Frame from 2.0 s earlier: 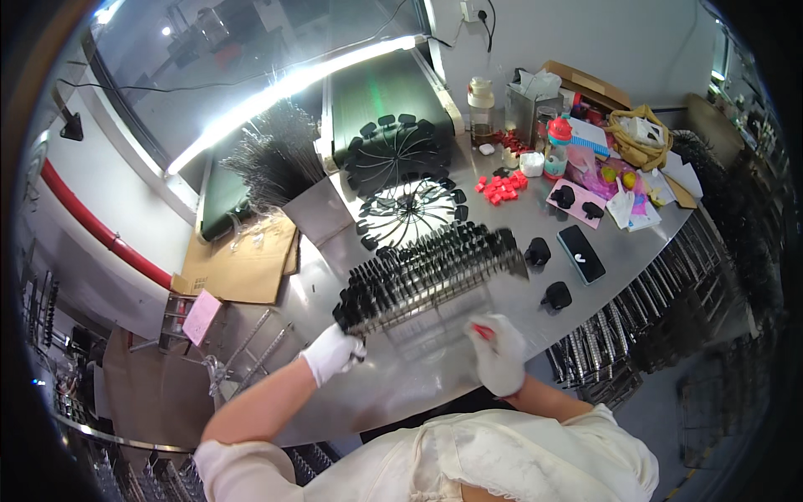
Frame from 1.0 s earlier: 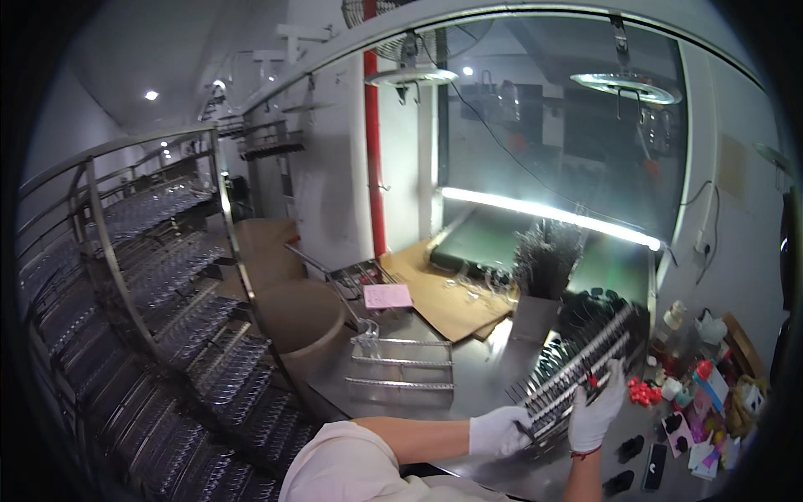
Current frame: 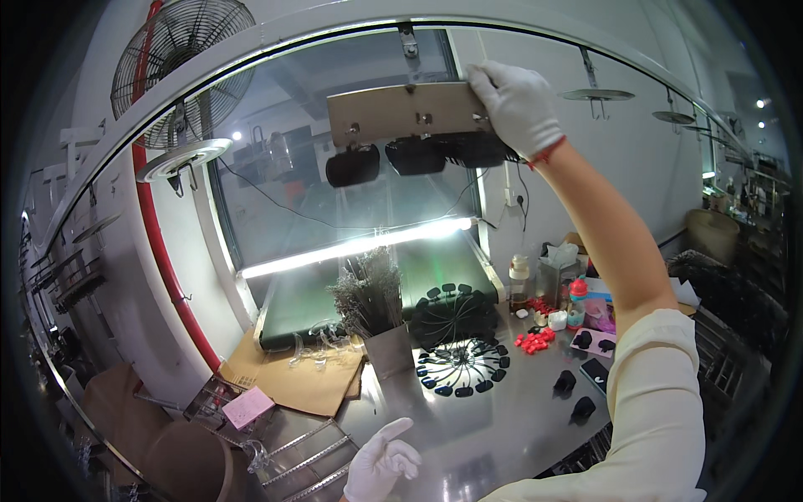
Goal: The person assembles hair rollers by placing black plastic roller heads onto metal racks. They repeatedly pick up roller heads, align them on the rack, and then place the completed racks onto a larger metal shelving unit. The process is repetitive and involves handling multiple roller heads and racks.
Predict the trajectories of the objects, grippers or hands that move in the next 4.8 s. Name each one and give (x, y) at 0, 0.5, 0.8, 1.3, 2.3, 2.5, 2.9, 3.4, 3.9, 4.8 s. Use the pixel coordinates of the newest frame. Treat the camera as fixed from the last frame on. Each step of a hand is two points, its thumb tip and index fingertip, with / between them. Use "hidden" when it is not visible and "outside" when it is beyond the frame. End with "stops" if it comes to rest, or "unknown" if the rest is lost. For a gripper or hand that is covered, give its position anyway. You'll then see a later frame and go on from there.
metal rack of black lenses: (420, 129) (455, 113) (490, 127) (490, 127) (490, 127) (490, 127) hidden hidden hidden hidden
metal slotted rack: (305, 467) (314, 462) (322, 478) (347, 490) (331, 479) stops
clear goggle lens pair: hidden hidden (297, 349) (335, 346) (246, 343) (239, 347) (215, 420) (216, 459) (261, 438) (287, 448)
clear goggle lens: hidden hidden hidden hidden (288, 329) (282, 336) (302, 412) (281, 463) hidden hidden
left hand: (386, 441)/(408, 422) (320, 451)/(318, 443) (338, 490)/(317, 482) outside/(354, 501) (270, 355)/(265, 341) (256, 356)/(253, 346) (239, 436)/(245, 438) (244, 479)/(247, 477) (267, 466)/(277, 467) (296, 456)/(277, 425)
right hand: (469, 72)/(474, 79) (484, 77)/(478, 56) (347, 320)/(341, 311) (348, 351)/(351, 347) (311, 359)/(297, 344) (308, 319)/(298, 330) (299, 419)/(307, 424) (287, 456)/(302, 460) (278, 443)/(285, 455) (300, 452)/(304, 449)

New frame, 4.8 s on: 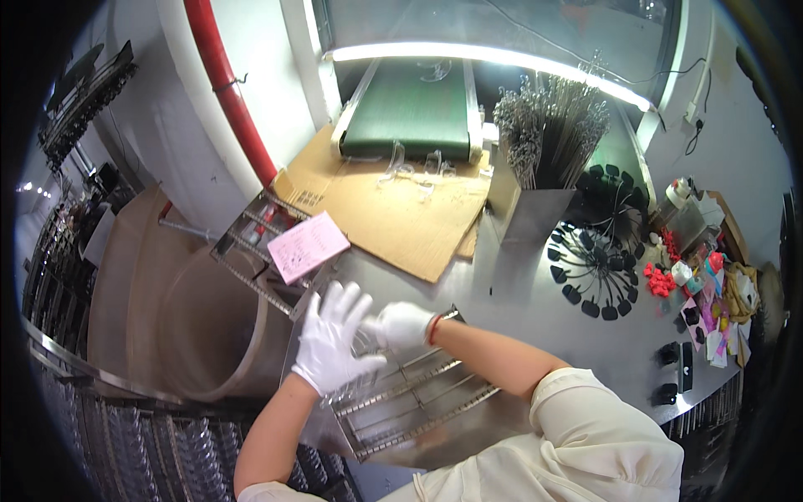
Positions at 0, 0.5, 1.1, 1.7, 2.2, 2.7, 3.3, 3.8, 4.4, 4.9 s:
clear goggle lens pair: (366, 341) (362, 358) (362, 358) (362, 358) hidden hidden hidden hidden hidden hidden
clear goggle lens pair: (434, 171) (443, 173) (372, 358) (282, 367) (362, 361) (381, 334) (387, 347) hidden hidden hidden
clear goggle lens pair: (395, 164) (395, 164) (395, 164) (395, 164) (395, 164) (395, 164) (385, 179) (367, 320) (300, 352) (382, 350)
left hand: (377, 355)/(357, 297) (361, 339)/(348, 307) (400, 352)/(406, 338) (302, 369)/(310, 370) (329, 355)/(346, 364) (362, 322)/(346, 277) (377, 340)/(365, 298) (375, 323)/(376, 325) (321, 348)/(329, 354) (370, 356)/(381, 364)
right hand: (371, 329)/(377, 322) (445, 174)/(449, 169) (459, 261)/(422, 267) (377, 326)/(392, 328) (369, 333)/(369, 332) (384, 330)/(408, 338) (397, 190)/(397, 195) (415, 308)/(410, 318) (389, 312)/(404, 316) (384, 308)/(387, 329)

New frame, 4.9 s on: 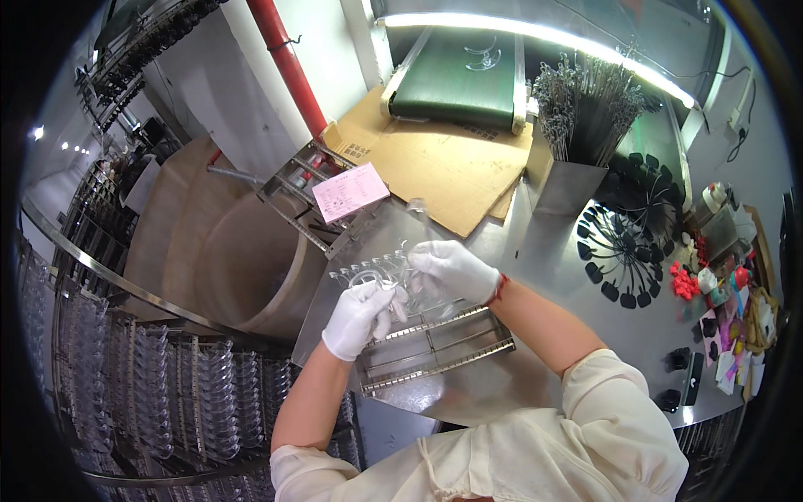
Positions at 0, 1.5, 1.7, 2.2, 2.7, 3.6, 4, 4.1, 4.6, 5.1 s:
metal slotted rack: hidden (632, 483) (623, 472) (617, 468) (690, 462) (598, 367) (589, 369) (589, 372) (588, 370) (582, 348)
spoked wheel of black lenses: (642, 197) (642, 197) (642, 197) (642, 197) (642, 197) (648, 207) (651, 196) (641, 227) (627, 257) (643, 142)
spoked wheel of black lenses: (620, 255) (620, 255) (620, 255) (620, 255) (620, 255) (620, 255) (620, 255) (620, 255) (620, 255) (645, 147)
left hand: (392, 289)/(401, 299) (534, 310)/(545, 272) (568, 398)/(593, 367) (577, 412)/(602, 387) (609, 385)/(622, 357) (579, 362)/(591, 339) (573, 361)/(576, 351) (570, 362)/(574, 352) (572, 361)/(574, 351) (576, 345)/(580, 332)
right hand: (411, 247)/(413, 269) (651, 456)/(646, 457) (616, 448)/(624, 456) (608, 431)/(618, 442) (656, 476)/(676, 475) (644, 243)/(643, 245) (653, 229)/(652, 235) (647, 248)/(646, 254) (634, 273)/(637, 271) (653, 159)/(652, 161)

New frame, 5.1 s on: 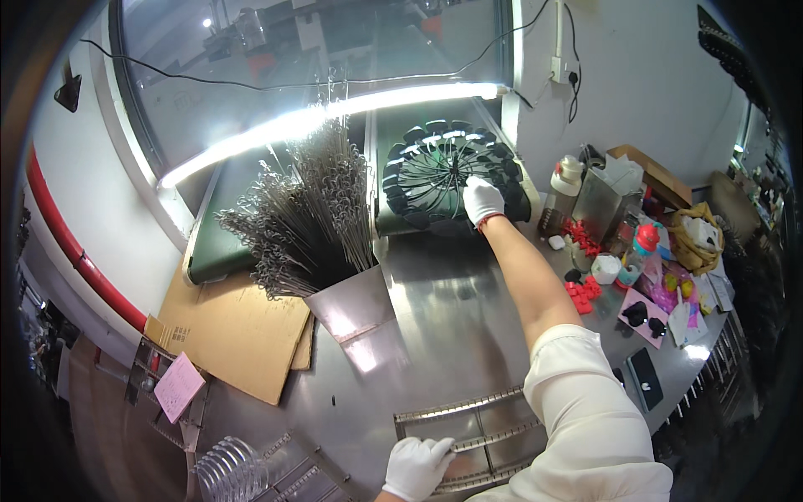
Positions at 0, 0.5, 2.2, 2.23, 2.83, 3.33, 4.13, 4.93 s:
metal slotted rack: (470, 446) (466, 440) (534, 469) stops
spoked wheel of black lenses: (454, 173) (452, 197) outside outside (447, 495) (428, 497) (468, 464) outside
spoked wheel of black lenses: (452, 181) (449, 202) outside outside (445, 491) (430, 499) (467, 462) outside
spoked wheel of black lenses: (447, 161) (447, 189) outside outside outside outside (484, 482) outside
left hand: (452, 456)/(450, 443) (453, 453)/(451, 441) outside/(423, 496) outside/(426, 495) outside/(470, 488) outside/(528, 443) outside/(523, 443) outside
right hand: (469, 187)/(470, 189) (478, 206)/(480, 207) outside outside outside/(511, 499) (558, 483)/(568, 454) (598, 467)/(589, 465) (629, 438)/(629, 421)

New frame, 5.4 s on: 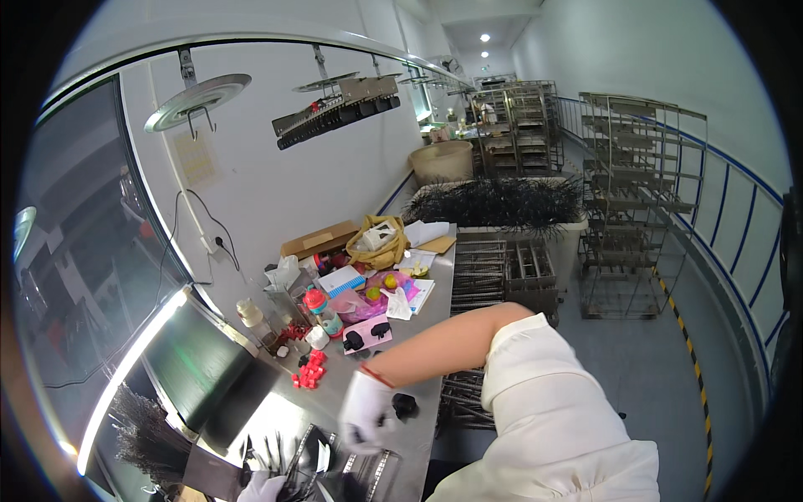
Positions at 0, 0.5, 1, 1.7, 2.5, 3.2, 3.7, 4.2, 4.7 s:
spoked wheel of black lenses: (286, 477) (272, 480) outside outside (225, 493) (242, 472) (243, 477) (224, 465) (241, 473)
spoked wheel of black lenses: (286, 477) (272, 480) outside outside hidden hidden hidden hidden hidden
spoked wheel of black lenses: (286, 477) (272, 480) outside outside hidden hidden hidden hidden hidden
small stack of black lenses: hidden hidden hidden (273, 432) (323, 393) (342, 378) stops
left hand: outside/(289, 474) outside/(279, 474) (251, 489)/(273, 490) (263, 498)/(273, 476) (223, 492)/(181, 468) (270, 484)/(249, 468) outside/(239, 464) (266, 496)/(221, 459) (259, 501)/(213, 487)
right hand: (380, 443)/(372, 447) (260, 434)/(246, 415) (279, 432)/(250, 436) (271, 448)/(250, 437) (336, 389)/(333, 382) outside outside outside outside

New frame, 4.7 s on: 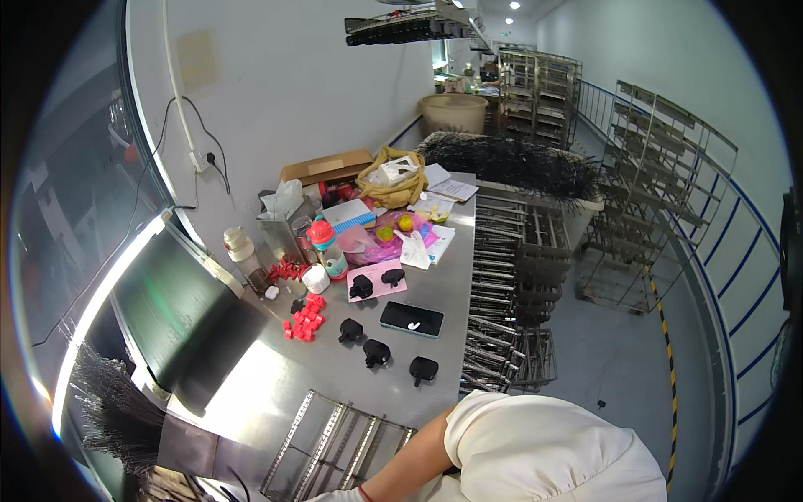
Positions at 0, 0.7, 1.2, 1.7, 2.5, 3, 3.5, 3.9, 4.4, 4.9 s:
spoked wheel of black lenses: (234, 463) (267, 477) (240, 491) (248, 486) (255, 470) hidden hidden hidden hidden hidden
left hand: outside/(204, 488) (283, 464)/(218, 439) (249, 487)/(213, 468) (248, 480)/(228, 465) (221, 476)/(228, 452) (264, 422)/(261, 397) (447, 382)/(431, 357) (379, 489)/(415, 484) (393, 473)/(409, 463) (382, 478)/(386, 465)
right hand: outside (331, 494)/(311, 487) outside/(300, 500) (302, 498)/(295, 492) (298, 435)/(283, 416) (309, 407)/(307, 402) (353, 443)/(342, 442) outside outside outside

